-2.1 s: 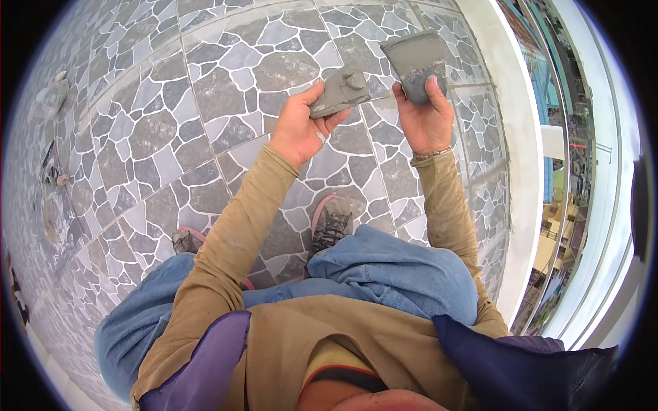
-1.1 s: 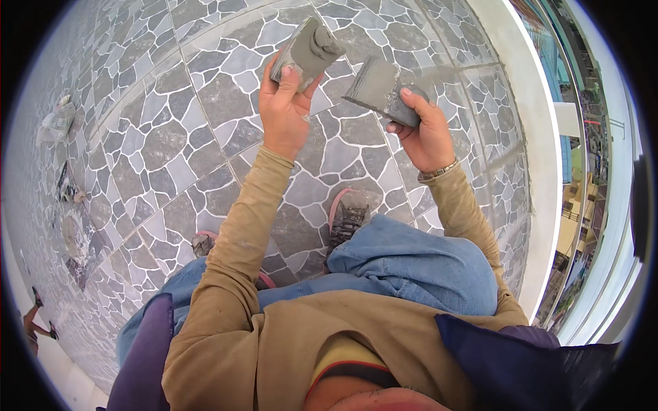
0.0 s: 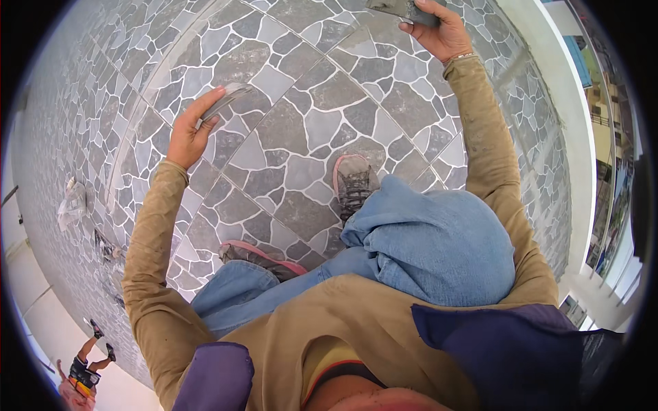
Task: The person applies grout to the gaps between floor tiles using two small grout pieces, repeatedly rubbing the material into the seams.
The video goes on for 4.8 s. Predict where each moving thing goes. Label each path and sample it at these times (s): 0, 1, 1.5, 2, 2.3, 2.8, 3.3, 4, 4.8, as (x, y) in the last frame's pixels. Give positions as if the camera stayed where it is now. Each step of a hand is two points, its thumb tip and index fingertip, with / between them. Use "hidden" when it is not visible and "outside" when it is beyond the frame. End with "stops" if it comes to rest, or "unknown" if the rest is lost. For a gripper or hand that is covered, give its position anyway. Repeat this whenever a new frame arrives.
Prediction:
grey grout-covered rubber spreader: (225, 99) (65, 229) (83, 231) (85, 224) (85, 221) (91, 240) (91, 209) (88, 215) (96, 248)
dark grout-covered rubber spreader: (403, 9) (345, 57) (332, 51) (369, 19) (320, 59) (385, 7) (286, 88) (296, 80) (332, 50)
left hand: (215, 117)/(223, 92) (66, 243)/(63, 236) (80, 238)/(77, 234) (80, 231)/(78, 225) (80, 228)/(77, 222) (86, 246)/(83, 241) (85, 217)/(83, 212) (83, 223)/(80, 217) (92, 254)/(89, 250)
right hand: (425, 5)/outside (361, 65)/(346, 51) (336, 60)/(340, 50) (375, 16)/(369, 9) (342, 67)/(316, 57) (388, 15)/(384, 7) (293, 98)/(294, 87) (318, 89)/(293, 79) (336, 59)/(336, 44)

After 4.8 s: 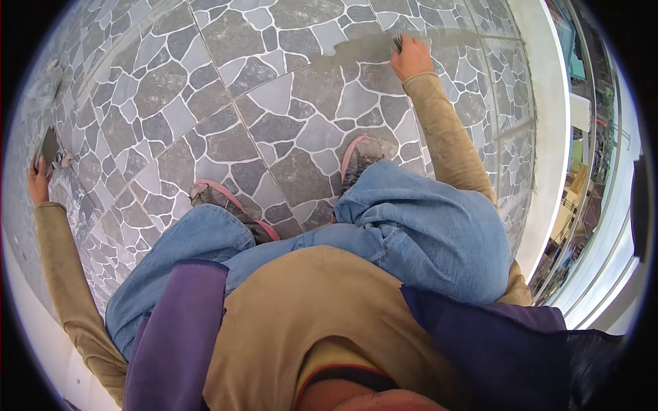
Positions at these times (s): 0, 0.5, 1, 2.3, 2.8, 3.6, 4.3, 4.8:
grey grout-covered rubber spreader: (47, 150) (48, 118) (49, 143) (47, 133) (74, 129) (168, 62) (148, 125) (111, 119)
dark grout-covered rubber spreader: (397, 42) (297, 73) (406, 51) (434, 53) (439, 35) (313, 60) (375, 24) (363, 74)
left hand: (41, 155)/(40, 150) (40, 124)/(40, 117) (43, 148)/(42, 142) (40, 137)/(39, 130) (64, 143)/(62, 129) (148, 66)/(160, 47) (131, 124)/(145, 115) (93, 123)/(105, 117)
right hand: (396, 51)/(403, 39) (308, 85)/(300, 69) (413, 61)/(405, 44) (441, 67)/(434, 47) (442, 42)/(444, 36) (315, 62)/(320, 56) (402, 52)/(372, 20) (377, 84)/(366, 59)

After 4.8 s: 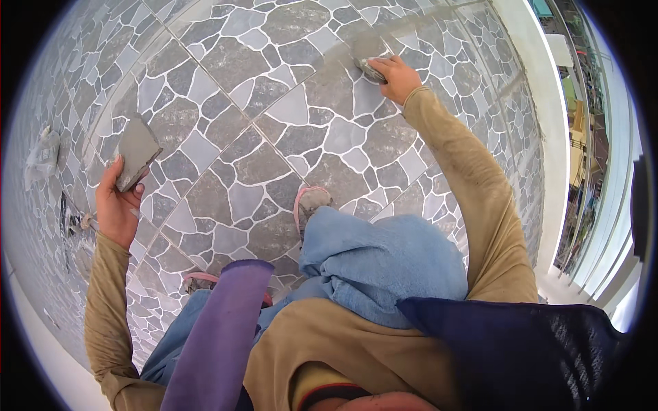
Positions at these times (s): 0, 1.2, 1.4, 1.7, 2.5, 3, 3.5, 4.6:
grey grout-covered rubber spreader: (136, 152) (250, 104) (237, 103) (232, 106) (249, 106) (245, 104) (239, 112) (229, 111)
dark grout-covered rubber spreader: (372, 69) (276, 98) (269, 121) (266, 114) (290, 81) (321, 88) (309, 103) (307, 101)
left hand: (117, 158)/(128, 152) (227, 103)/(245, 96) (219, 102)/(228, 90) (214, 105)/(222, 90) (222, 109)/(242, 92) (218, 107)/(233, 90) (221, 113)/(224, 95) (224, 116)/(213, 100)
right hand: (387, 76)/(371, 54) (290, 119)/(265, 87) (296, 129)/(255, 116) (302, 121)/(256, 111) (324, 73)/(302, 71) (344, 81)/(318, 83) (324, 86)/(309, 88) (329, 83)/(320, 90)

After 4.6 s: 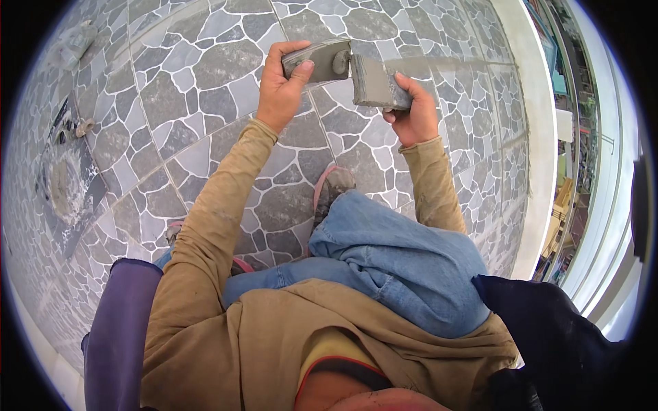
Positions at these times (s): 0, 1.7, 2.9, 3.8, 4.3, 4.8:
grey grout-covered rubber spreader: (318, 62) (311, 36) (138, 18) (39, 143) (43, 120) (37, 157)
dark grout-covered rubber spreader: (378, 84) (385, 86) (379, 72) (394, 74) (304, 99) (376, 75)
left hand: (311, 64)/(307, 47) (292, 42)/(294, 23) (123, 20)/(127, 11) (28, 158)/(29, 154) (38, 128)/(40, 124) (32, 167)/(33, 162)
right hand: (402, 76)/(392, 80) (408, 89)/(397, 84) (392, 85)/(384, 65) (392, 80)/(395, 72) (322, 106)/(319, 93) (384, 89)/(377, 71)

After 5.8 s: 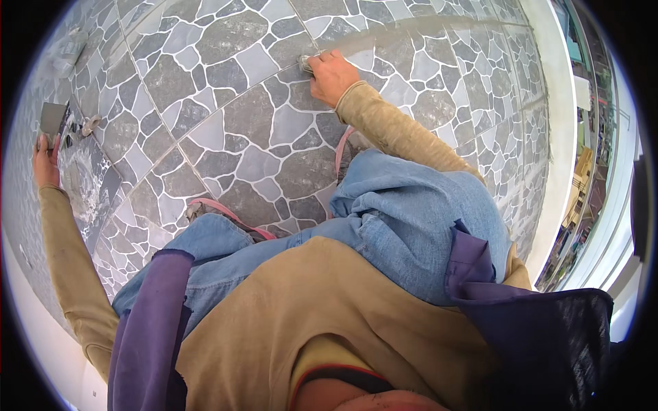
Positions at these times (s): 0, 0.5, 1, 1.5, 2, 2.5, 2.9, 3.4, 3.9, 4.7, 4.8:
grey grout-covered rubber spreader: (51, 122) (49, 131) (57, 115) (180, 69) (255, 43) (224, 32) (245, 43) (220, 20) (278, 36) (84, 99) (79, 118)
dark grout-covered rubber spreader: (306, 65) (351, 61) (343, 42) (347, 38) (311, 43) (345, 9) (330, 57) (340, 33) (337, 53) (315, 72) (318, 86)
left hand: (40, 141)/(43, 136) (38, 150)/(40, 144) (48, 127)/(55, 119) (159, 67)/(169, 60) (234, 38)/(247, 32) (199, 30)/(214, 17) (225, 32)/(238, 17) (207, 26)/(208, 13) (251, 60)/(273, 34) (85, 108)/(83, 87) (76, 125)/(73, 105)
right hand: (319, 75)/(318, 62) (370, 71)/(356, 53) (346, 51)/(353, 46) (357, 45)/(347, 29) (333, 59)/(300, 28) (356, 32)/(347, 8) (355, 27)/(331, 35) (366, 33)/(351, 32) (353, 42)/(325, 42) (330, 86)/(313, 68) (335, 97)/(315, 78)

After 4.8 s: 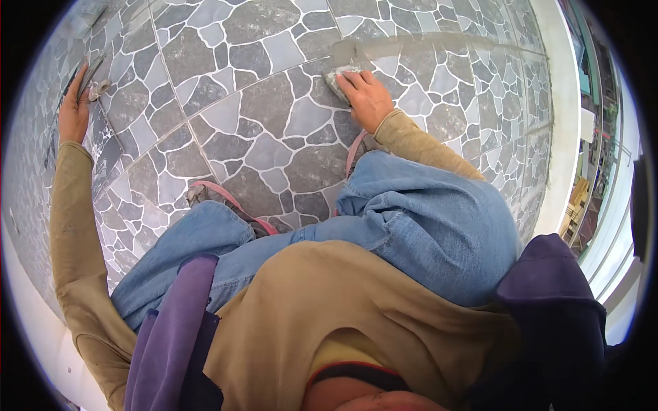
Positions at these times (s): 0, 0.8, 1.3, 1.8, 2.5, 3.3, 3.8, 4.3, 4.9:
grey grout-covered rubber spreader: (89, 77) (69, 67) (66, 73) (46, 113) (49, 96) (32, 143) (48, 74) hidden hidden
dark grout-covered rubber spreader: (342, 82) (332, 52) (321, 89) (315, 58) (408, 45) (335, 46) (259, 67) (340, 20) (370, 61)
left hand: (85, 83)/(85, 61) (69, 74)/(66, 60) (65, 80)/(59, 72) (49, 114)/(41, 115) (49, 101)/(40, 104) (33, 143)/(29, 139) unknown
right hand: (357, 96)/(340, 73) (332, 64)/(339, 55) (338, 102)/(317, 77) (320, 70)/(327, 57) (409, 49)/(408, 41) (350, 48)/(331, 33) (281, 56)/(259, 53) (366, 21)/(353, 3) (390, 77)/(386, 58)

